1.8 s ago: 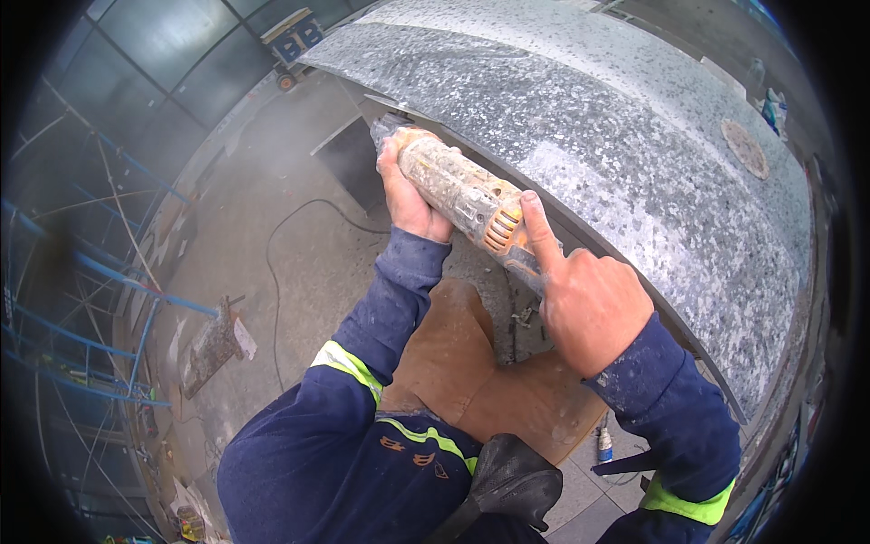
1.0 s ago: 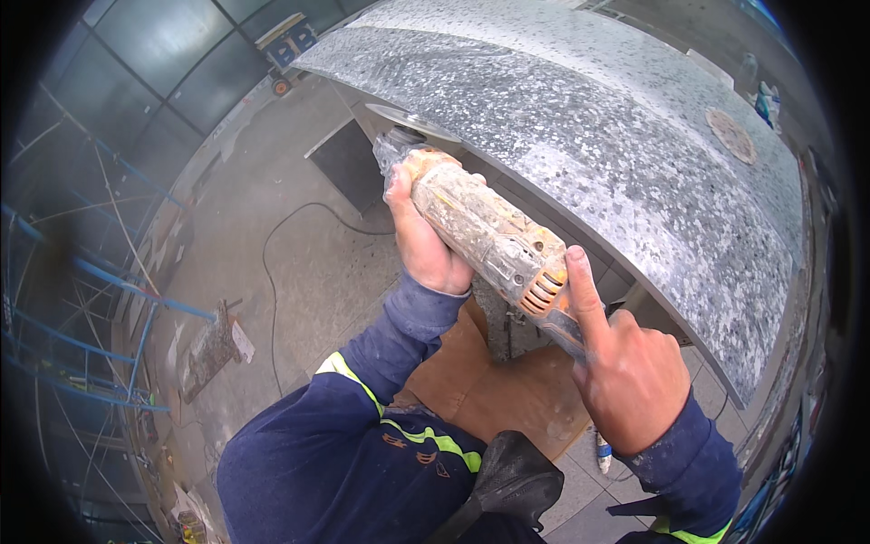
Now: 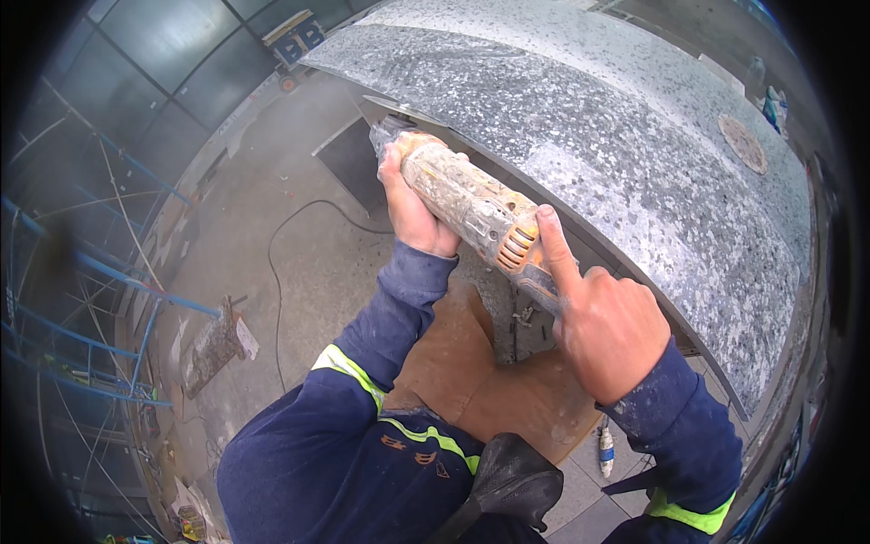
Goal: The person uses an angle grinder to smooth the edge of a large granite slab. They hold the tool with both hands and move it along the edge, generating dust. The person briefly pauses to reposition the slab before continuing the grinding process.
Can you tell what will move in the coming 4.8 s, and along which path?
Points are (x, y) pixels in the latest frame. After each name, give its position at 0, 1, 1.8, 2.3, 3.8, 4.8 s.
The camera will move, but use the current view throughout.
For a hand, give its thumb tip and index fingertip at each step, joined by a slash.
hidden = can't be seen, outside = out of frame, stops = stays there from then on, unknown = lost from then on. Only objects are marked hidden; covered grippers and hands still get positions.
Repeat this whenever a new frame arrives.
dusty orange angle grinder: (462, 199) (493, 236) (499, 241) (473, 209) (450, 272) (436, 272)
left hand: (379, 151)/(431, 142) (398, 175)/(464, 168) (399, 184)/(469, 173) (386, 158)/(443, 150) (415, 250)/(438, 239) (393, 247)/(414, 238)
right hand: (575, 306)/(554, 214) (612, 363)/(598, 268) (609, 387)/(607, 277) (589, 332)/(569, 229) (575, 355)/(594, 342) (580, 398)/(583, 394)

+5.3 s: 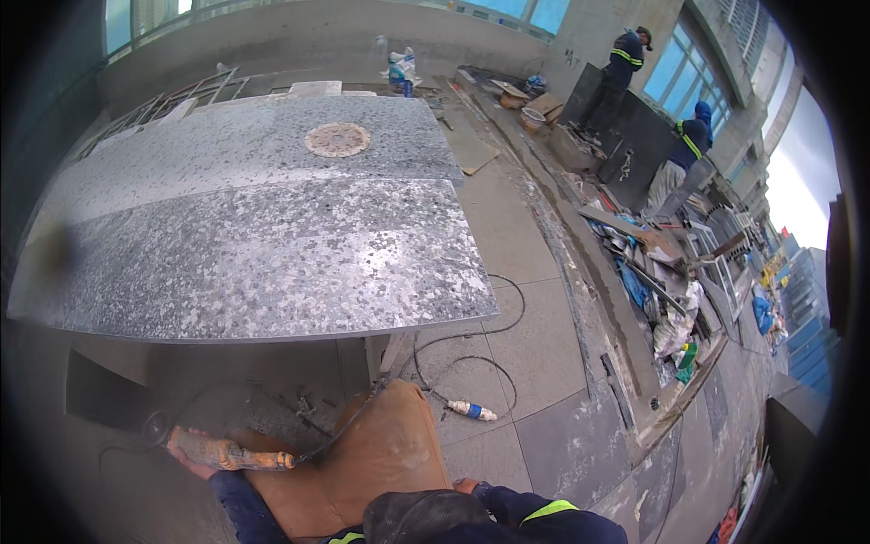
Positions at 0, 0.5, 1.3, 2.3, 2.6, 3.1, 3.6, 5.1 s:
dusty orange angle grinder: (215, 452) (195, 456) hidden (284, 479) (305, 452) (224, 453) (184, 432) (162, 404)
left hand: (170, 448)/(173, 426) (161, 447)/(167, 422) (193, 456)/(197, 432) (235, 495)/(238, 461) (250, 471)/(252, 432) (155, 494)/(156, 417) (105, 439)/(126, 394) (94, 408)/(113, 369)
right hand: (438, 487)/(444, 488) (422, 503)/(430, 506) (424, 488)/(434, 494) (504, 382)/(506, 383) (424, 454)/(397, 416) (356, 451)/(262, 394) (317, 446)/(219, 376) (286, 430)/(195, 355)

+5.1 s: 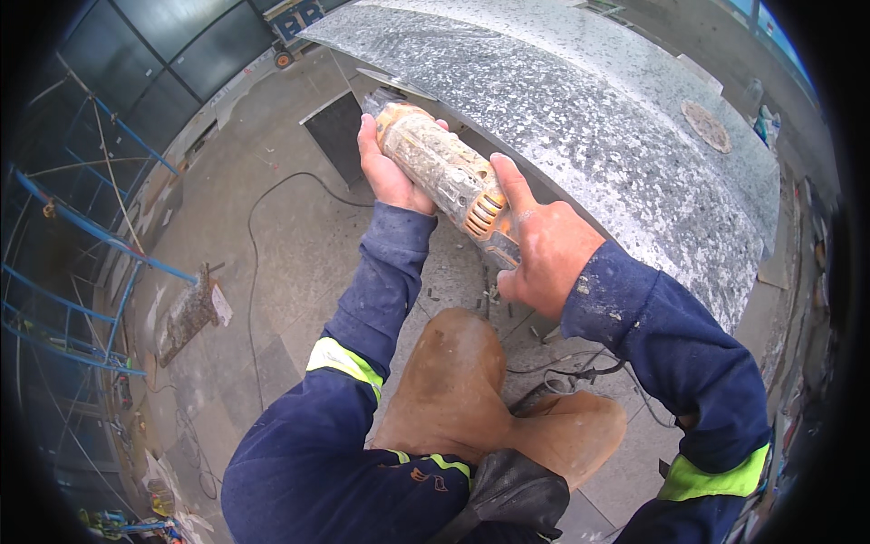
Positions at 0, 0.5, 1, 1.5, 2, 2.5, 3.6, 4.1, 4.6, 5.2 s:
dusty orange angle grinder: (435, 163) (427, 158) (423, 153) (416, 143) (422, 153) (437, 170) (414, 141) (411, 138) (432, 159) (450, 183)
left hand: (362, 119)/(412, 113) (354, 119)/(410, 110) (352, 114)/(407, 107) (348, 106)/(400, 102) (350, 111)/(405, 108) (360, 119)/(422, 120) (348, 104)/(401, 102) (348, 103)/(394, 98) (355, 115)/(411, 109) (371, 124)/(428, 123)
right hand: (510, 277)/(508, 159) (502, 278)/(507, 158) (493, 269)/(504, 155) (478, 252)/(490, 146) (488, 271)/(503, 161) (512, 298)/(524, 182) (476, 254)/(489, 149) (471, 243)/(483, 140) (505, 278)/(514, 163) (530, 314)/(539, 192)

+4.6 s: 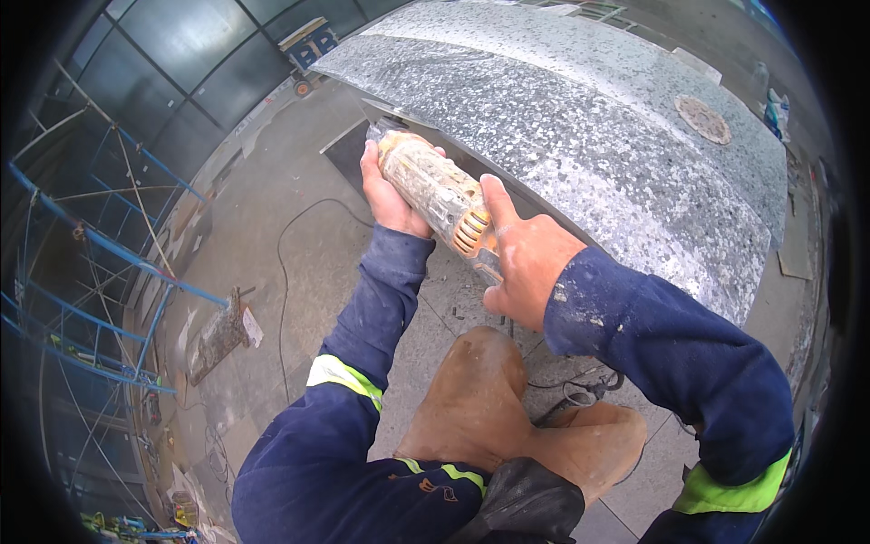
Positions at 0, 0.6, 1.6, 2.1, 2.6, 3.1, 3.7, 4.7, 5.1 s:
dusty orange angle grinder: (431, 185) (445, 206) (418, 169) (428, 182) (445, 202) (444, 200) (421, 175) (444, 202) (454, 212)
left hand: (362, 147)/(412, 138) (374, 156)/(426, 151) (362, 133)/(402, 130) (360, 144)/(411, 139) (367, 155)/(426, 150) (369, 153)/(426, 149) (360, 140)/(405, 135) (367, 156)/(423, 148) (373, 161)/(434, 155)
right hand: (499, 291)/(504, 182) (524, 324)/(527, 207) (473, 261)/(481, 163) (489, 287)/(498, 183) (520, 317)/(526, 203) (519, 314)/(524, 202) (483, 274)/(489, 173) (522, 314)/(526, 201) (536, 333)/(537, 215)

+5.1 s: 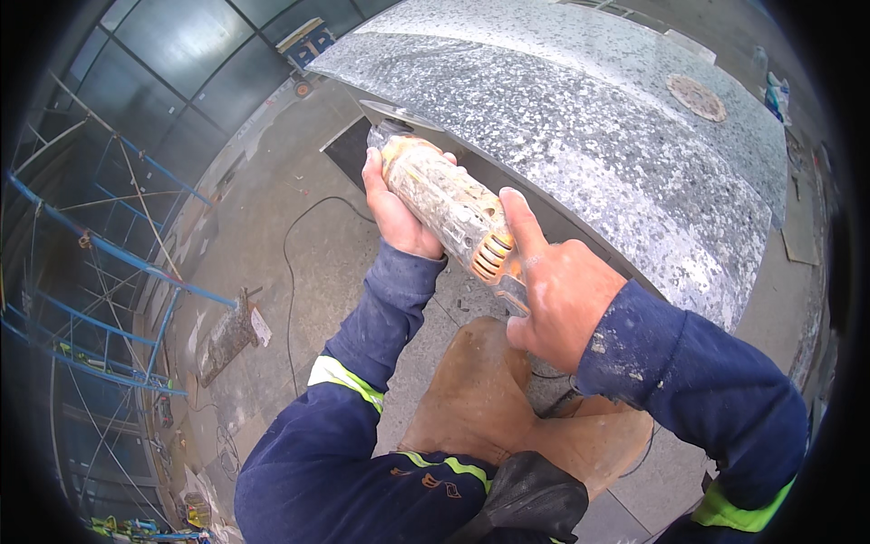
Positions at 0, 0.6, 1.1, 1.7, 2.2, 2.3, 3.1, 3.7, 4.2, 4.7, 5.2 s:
dusty orange angle grinder: (443, 200) (435, 191) (419, 171) (425, 178) (445, 204) (446, 205) (454, 199) (425, 179) (420, 173) (462, 200) (463, 222)
left hand: (364, 154)/(423, 146) (361, 151)/(415, 141) (354, 140)/(402, 130) (356, 142)/(406, 133) (366, 157)/(423, 148) (367, 159)/(425, 150) (367, 155)/(425, 147) (357, 142)/(409, 134) (356, 140)/(402, 130) (371, 155)/(427, 144) (374, 168)/(441, 162)
right hand: (528, 317)/(525, 198) (516, 303)/(515, 189) (485, 271)/(489, 166) (495, 283)/(498, 174) (529, 323)/(529, 201) (533, 327)/(533, 203) (546, 340)/(512, 224) (512, 284)/(475, 189) (508, 276)/(467, 182) (547, 328)/(511, 216) (575, 369)/(529, 252)

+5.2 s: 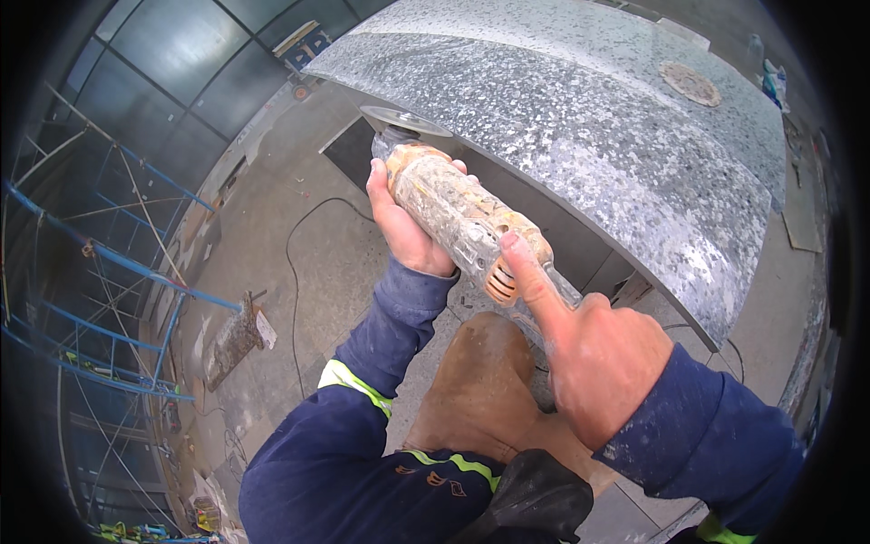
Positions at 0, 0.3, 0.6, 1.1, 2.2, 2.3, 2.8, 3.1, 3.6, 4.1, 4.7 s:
dusty orange angle grinder: (457, 215) (451, 210) (442, 187) (415, 168) (462, 212) (462, 215) (455, 198) (433, 181) (418, 169) (437, 190) (452, 207)
left hand: (370, 165)/(435, 156) (366, 163)/(429, 152) (362, 149)/(419, 139) (352, 136)/(396, 126) (367, 162)/(428, 150) (371, 164)/(435, 153) (374, 152)/(431, 141) (360, 145)/(412, 134) (353, 138)/(396, 128) (359, 151)/(414, 140) (367, 163)/(427, 151)
right hand: (574, 360)/(523, 242) (557, 348)/(512, 231) (534, 310)/(493, 201) (502, 263)/(463, 175) (567, 350)/(523, 231) (580, 359)/(533, 242) (555, 325)/(518, 216) (524, 285)/(484, 192) (503, 263)/(464, 177) (534, 302)/(495, 204) (556, 336)/(520, 232)

